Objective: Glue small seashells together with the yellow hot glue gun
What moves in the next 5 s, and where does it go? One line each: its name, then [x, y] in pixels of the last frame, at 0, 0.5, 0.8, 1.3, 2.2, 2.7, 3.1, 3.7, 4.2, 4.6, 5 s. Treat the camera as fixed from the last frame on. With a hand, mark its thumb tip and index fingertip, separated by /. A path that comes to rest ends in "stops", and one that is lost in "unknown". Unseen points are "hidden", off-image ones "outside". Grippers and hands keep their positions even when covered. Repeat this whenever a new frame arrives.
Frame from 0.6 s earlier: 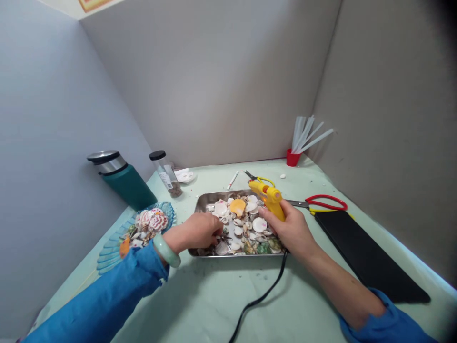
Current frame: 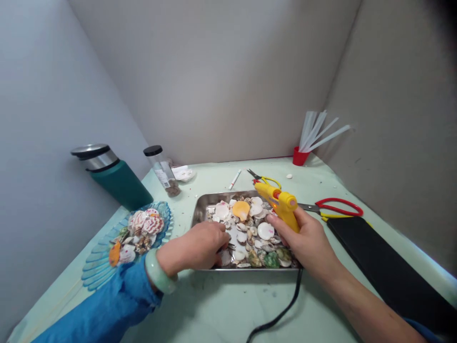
left hand: [219, 257]/[222, 252] [220, 245]/[223, 245] [225, 238]/[230, 244] [244, 256]/[244, 257] [247, 254]/[249, 261] [217, 241]/[220, 243] [226, 232]/[233, 232] [215, 222]/[218, 225] [208, 236]/[212, 241] [213, 263]/[221, 265] [217, 238]/[221, 240]

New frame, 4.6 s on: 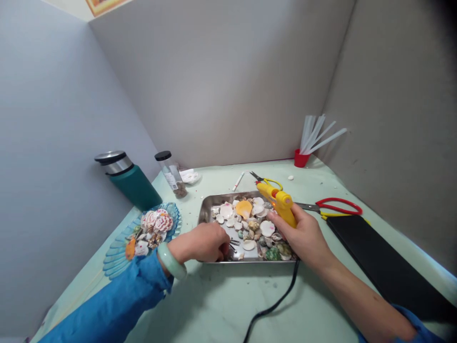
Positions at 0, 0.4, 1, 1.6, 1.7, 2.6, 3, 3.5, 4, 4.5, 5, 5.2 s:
left hand: [219, 257]/[226, 259] [222, 235]/[226, 237] [214, 227]/[215, 231] [214, 215]/[220, 218] [213, 216]/[217, 220] [214, 233]/[214, 239] [210, 232]/[215, 235] [213, 227]/[216, 232] [215, 224]/[218, 228] [205, 245]/[208, 251] [207, 244]/[209, 244] [212, 234]/[216, 236]

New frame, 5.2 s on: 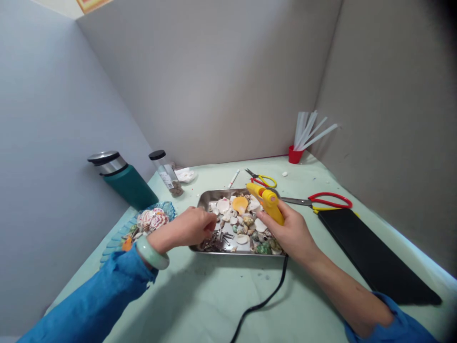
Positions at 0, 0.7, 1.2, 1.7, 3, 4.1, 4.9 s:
yellow hot glue gun: [266, 200] [266, 201] [266, 201] [263, 201] [241, 203] [240, 231] [236, 237]
thin dark spiral shell: hidden hidden hidden [230, 221] [228, 220] [216, 210] [215, 211]
left hand: [207, 231]/[210, 233] [221, 228]/[222, 231] [217, 226]/[223, 227] [230, 223]/[228, 223] [223, 221]/[228, 221] [212, 211]/[214, 216] [211, 212]/[213, 216]
right hand: [259, 211]/[260, 203] [258, 212]/[258, 199] [258, 211]/[259, 200] [255, 212]/[257, 208] [230, 214]/[235, 214] [246, 234]/[239, 227] [242, 238]/[237, 230]

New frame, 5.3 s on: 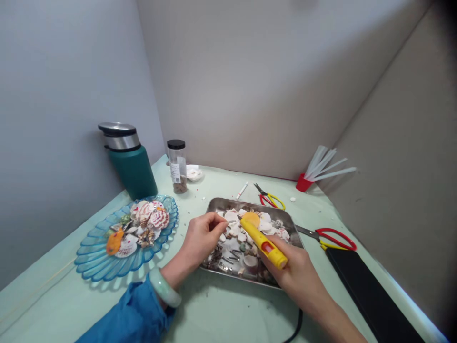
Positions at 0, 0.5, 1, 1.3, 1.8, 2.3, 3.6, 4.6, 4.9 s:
yellow hot glue gun: [263, 242] [267, 240] [253, 257] [252, 259] [251, 259] [252, 259] [273, 241] stops
right hand: [263, 253]/[257, 245] [264, 248]/[263, 252] [261, 259]/[255, 249] [260, 261]/[255, 252] [262, 261]/[253, 248] [262, 262]/[254, 248] stops

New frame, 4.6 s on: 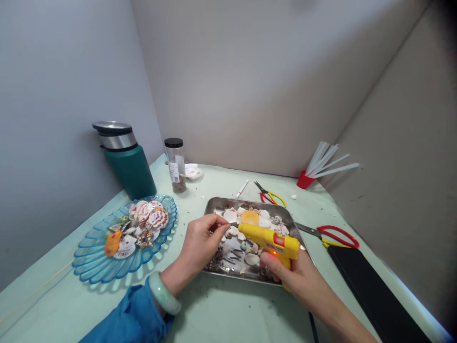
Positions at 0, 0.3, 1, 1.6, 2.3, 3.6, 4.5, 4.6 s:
yellow hot glue gun: [271, 242] [271, 241] [264, 248] [258, 254] [251, 261] stops

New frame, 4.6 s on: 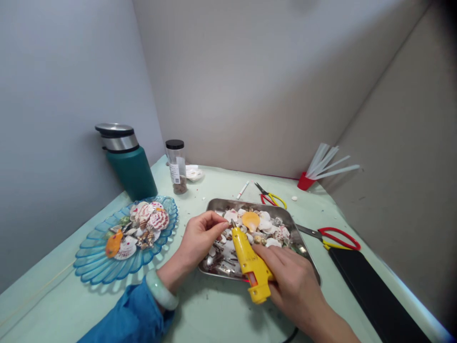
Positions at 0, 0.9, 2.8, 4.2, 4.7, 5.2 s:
yellow hot glue gun: [251, 264] [264, 250] [261, 257] stops
right hand: [264, 268]/[253, 252] [284, 261]/[267, 240] unknown

